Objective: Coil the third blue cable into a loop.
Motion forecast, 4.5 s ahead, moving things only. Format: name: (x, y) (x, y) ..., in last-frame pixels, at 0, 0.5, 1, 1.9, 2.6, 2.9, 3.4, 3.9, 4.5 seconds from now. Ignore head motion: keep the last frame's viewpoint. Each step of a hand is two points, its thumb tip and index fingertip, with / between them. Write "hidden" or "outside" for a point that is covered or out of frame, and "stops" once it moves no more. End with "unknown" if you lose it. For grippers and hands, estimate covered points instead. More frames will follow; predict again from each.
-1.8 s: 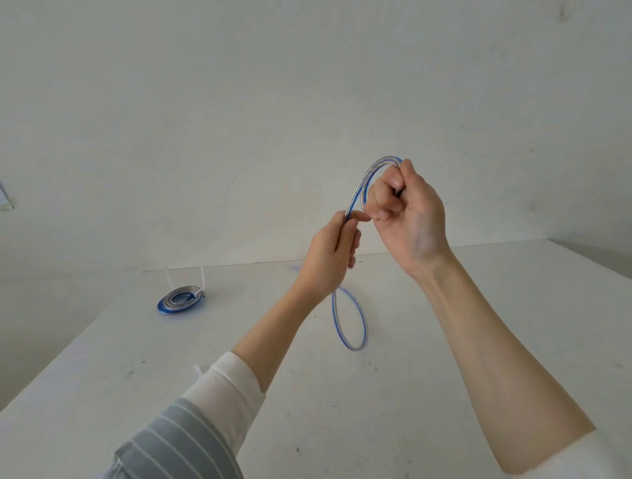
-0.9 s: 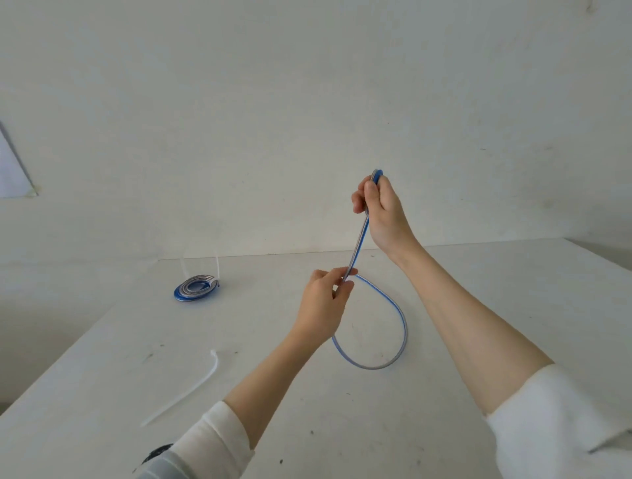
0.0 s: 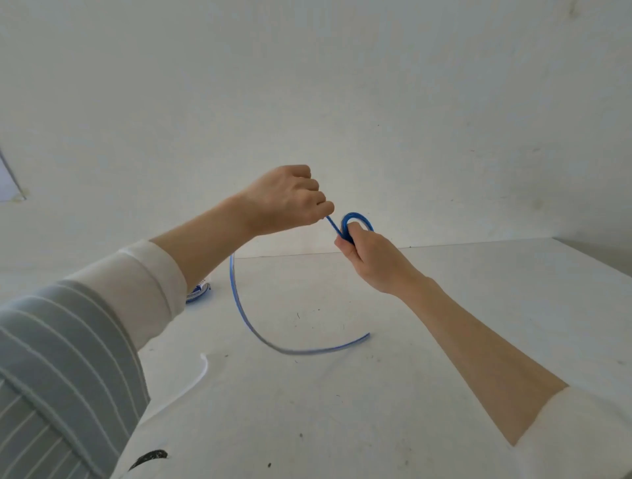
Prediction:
blue and silver cable: (348, 220) (349, 203) (344, 173) (351, 227) (338, 219) (324, 232) (307, 242) (322, 205) (331, 192)
left hand: (297, 196)/(300, 214) (333, 181)/(336, 186) (330, 154)/(334, 189) (338, 260)/(355, 265) (276, 246)/(281, 253) (277, 229)/(279, 243) (273, 222)/(295, 232) (311, 177)/(314, 195) (304, 215)/(318, 215)
right hand: (337, 238)/(351, 250) (355, 220)/(364, 244) (367, 177)/(371, 212) (353, 166)/(352, 185) (325, 241)/(333, 244) (307, 258)/(320, 255) (300, 255)/(311, 266) (340, 202)/(346, 239) (359, 186)/(351, 223)

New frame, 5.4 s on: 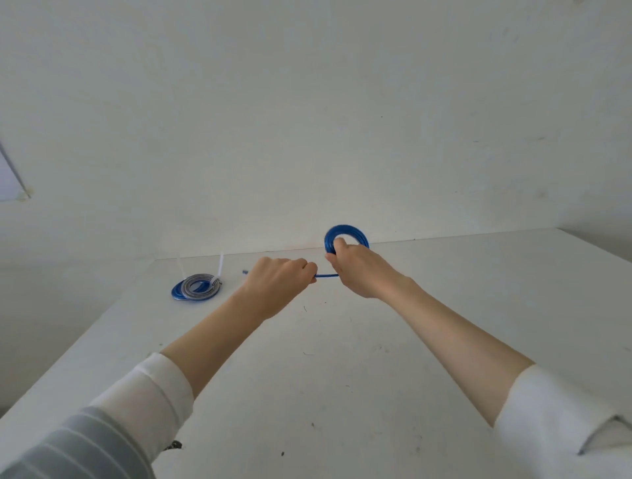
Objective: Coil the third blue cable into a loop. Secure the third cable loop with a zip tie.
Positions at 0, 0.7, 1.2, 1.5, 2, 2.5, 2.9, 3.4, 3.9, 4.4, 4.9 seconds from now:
blue and silver cable: (343, 231) (307, 250) (307, 223) (320, 220) (326, 214) (325, 221) (306, 230) (291, 235) (272, 247) (247, 265) (222, 274)
white zip tie: (195, 383) (195, 383) (195, 383) (195, 383) (195, 383) (195, 383) (195, 383) (195, 383) (195, 383) (179, 393) (168, 401)
left hand: (314, 270)/(307, 268) (293, 224)/(294, 234) (293, 211)/(308, 218) (300, 219)/(319, 229) (294, 229)/(316, 239) (295, 239)/(315, 242) (287, 251)/(298, 250) (270, 261)/(289, 253) (254, 273)/(277, 275) (236, 280)/(253, 282) (215, 285)/(228, 285)
right hand: (329, 254)/(342, 260) (313, 241)/(323, 269) (326, 215)/(333, 247) (336, 213)/(341, 245) (351, 216)/(342, 244) (347, 230)/(340, 252) (332, 232)/(313, 256) (310, 245)/(298, 266) (289, 254)/(280, 277) (276, 270)/(268, 285) (204, 372)/(199, 373)

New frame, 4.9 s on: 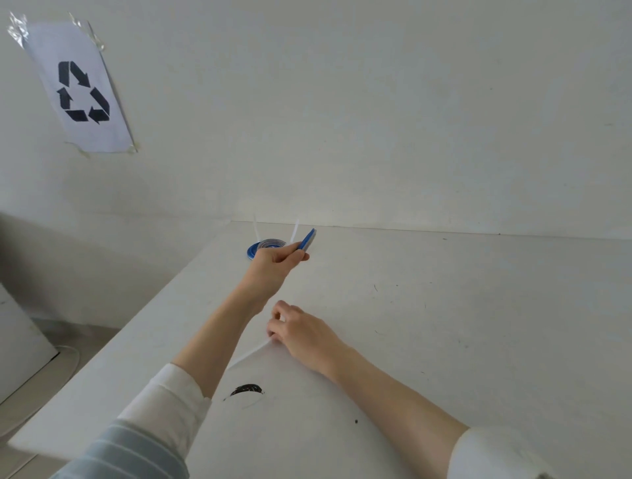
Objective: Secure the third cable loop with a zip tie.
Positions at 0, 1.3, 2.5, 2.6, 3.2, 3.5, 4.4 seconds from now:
blue and silver cable: (307, 240) (349, 248) (346, 259) (347, 259) (358, 240) (360, 236) (361, 256)
white zip tie: (257, 349) (386, 258) (353, 244) (355, 245) (363, 246) (370, 241) (387, 234)
left hand: (300, 251)/(311, 252) (347, 261)/(332, 255) (343, 240)/(350, 235) (345, 239)/(356, 235) (351, 241)/(360, 237) (353, 241)/(362, 233) (358, 235)/(373, 239)
right hand: (281, 330)/(276, 330) (366, 257)/(362, 259) (345, 238)/(362, 251) (343, 238)/(361, 251) (347, 239)/(363, 253) (352, 237)/(365, 251) (364, 236)/(378, 244)

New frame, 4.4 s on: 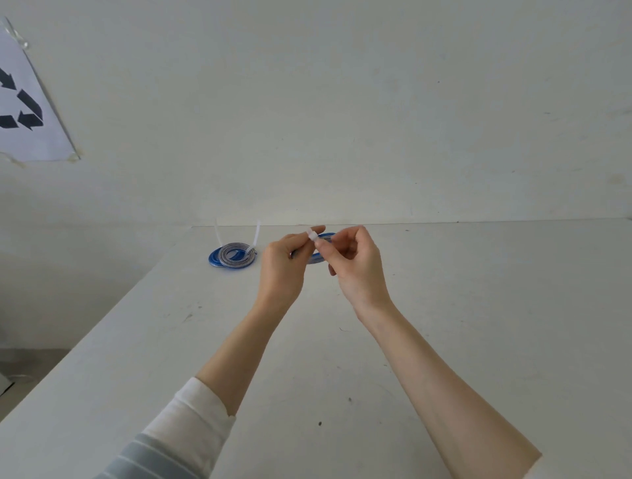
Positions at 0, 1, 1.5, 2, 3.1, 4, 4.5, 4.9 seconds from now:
blue and silver cable: (317, 256) (354, 293) (353, 311) (346, 318) (348, 313) (349, 308) (362, 305) (340, 304)
white zip tie: (313, 236) (338, 258) (344, 269) (337, 274) (348, 265) (371, 244) (376, 250) (349, 257)
left hand: (313, 235)/(328, 238) (332, 259)/(350, 268) (333, 275)/(344, 286) (325, 278)/(339, 283) (331, 266)/(332, 277) (342, 273)/(346, 263) (354, 286)/(363, 282) (327, 286)/(332, 278)
right hand: (316, 236)/(331, 242) (339, 226)/(337, 232) (352, 246)/(345, 245) (340, 259)/(340, 257) (349, 244)/(350, 248) (369, 245)/(368, 247) (375, 239)/(380, 244) (347, 237)/(347, 245)

